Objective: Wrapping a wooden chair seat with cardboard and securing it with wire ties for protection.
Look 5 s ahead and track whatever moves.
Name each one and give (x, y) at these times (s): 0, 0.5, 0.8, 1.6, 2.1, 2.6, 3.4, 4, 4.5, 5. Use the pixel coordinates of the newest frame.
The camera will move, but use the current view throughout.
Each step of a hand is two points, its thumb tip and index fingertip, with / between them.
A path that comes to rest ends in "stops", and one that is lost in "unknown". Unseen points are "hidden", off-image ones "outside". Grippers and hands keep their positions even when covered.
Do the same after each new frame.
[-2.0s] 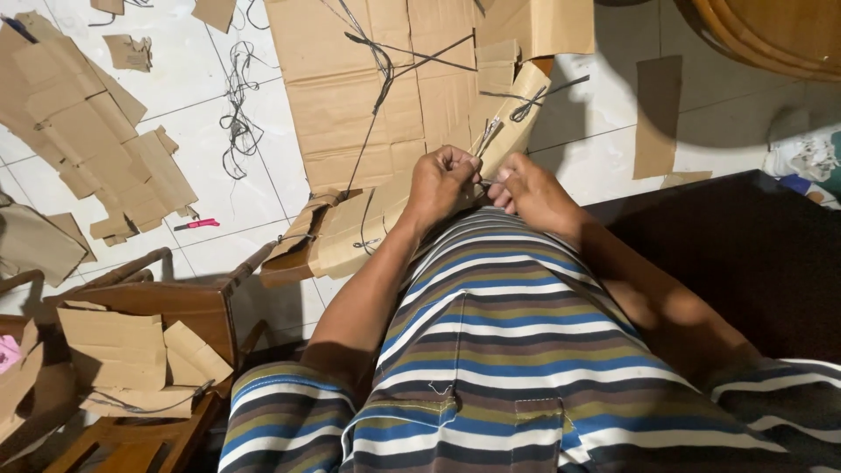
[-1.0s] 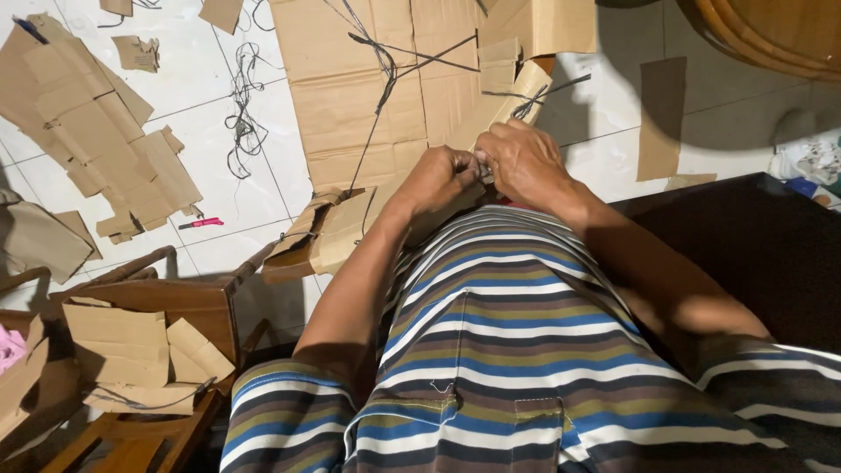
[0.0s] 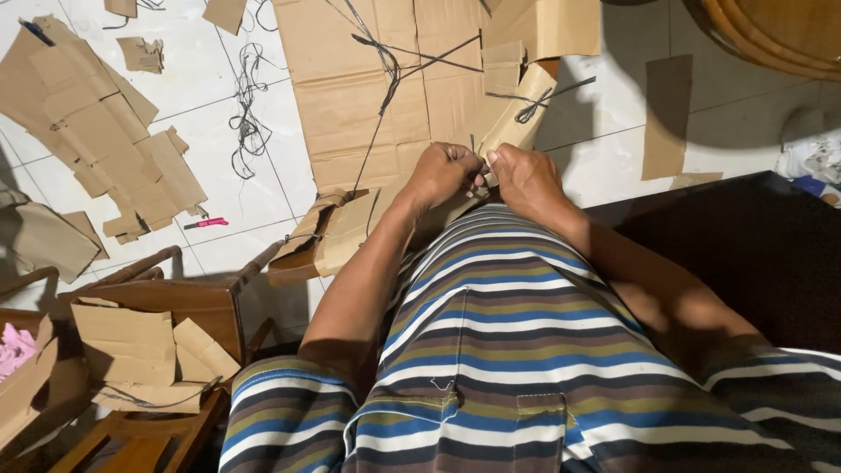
left hand: (479, 164)/(482, 176) (479, 161)/(476, 168) (479, 169)/(476, 166) (486, 166)/(492, 158) (488, 177)/(494, 163) (476, 176)/(481, 163) (459, 170)/(440, 155) (459, 170)/(440, 152) (459, 177)/(445, 160) (468, 188)/(465, 184)
right hand: (492, 156)/(499, 173) (483, 180)/(484, 199) (480, 184)/(481, 206) (491, 179)/(491, 196) (494, 160)/(473, 159) (489, 160)/(481, 158) (497, 176)/(494, 166) (472, 184)/(492, 192) (497, 167)/(489, 152) (488, 169)/(490, 160)

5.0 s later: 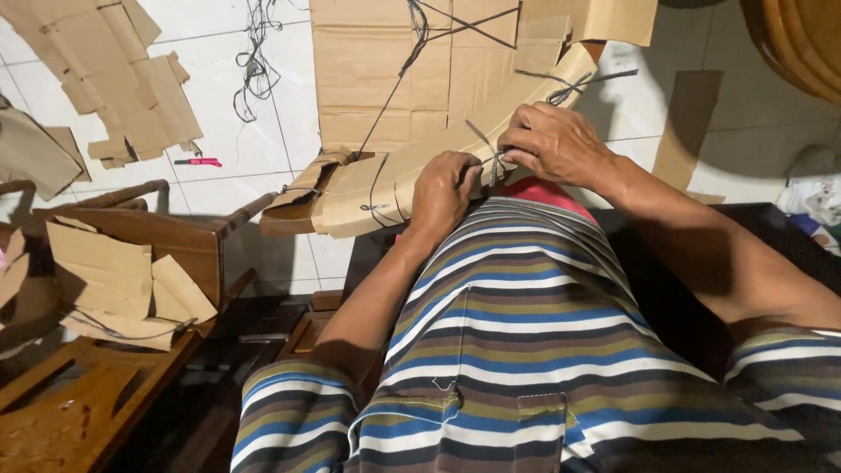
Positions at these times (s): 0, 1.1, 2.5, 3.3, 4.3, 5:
left hand: (482, 170)/(479, 165) (483, 182)/(482, 179) (475, 188)/(462, 153) (456, 197)/(451, 158) (483, 201)/(469, 123) (481, 151)/(524, 153)
right hand: (506, 154)/(509, 145) (504, 147)/(511, 147) (540, 136)/(515, 114) outside (689, 127)/(686, 124) (558, 171)/(529, 126)

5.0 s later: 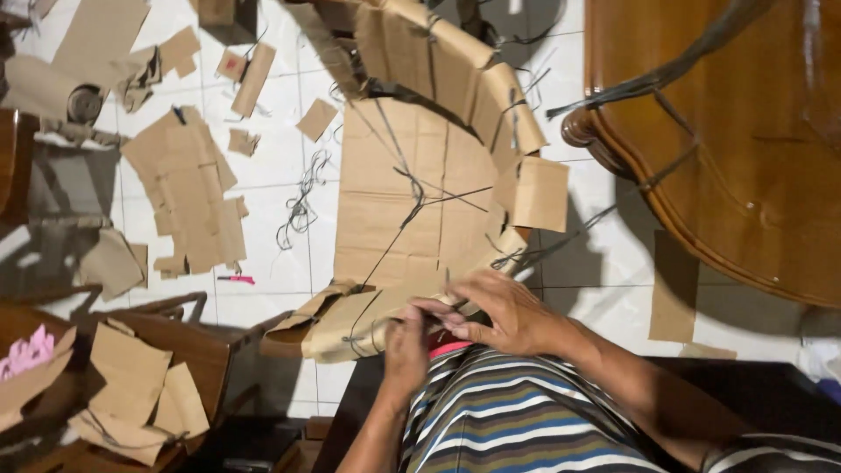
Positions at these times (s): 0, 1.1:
long black tie strip: (605, 213) (332, 320)
left hand: (406, 304)/(446, 307) (293, 341)/(284, 325)
right hand: (459, 324)/(447, 288) (359, 321)/(373, 321)

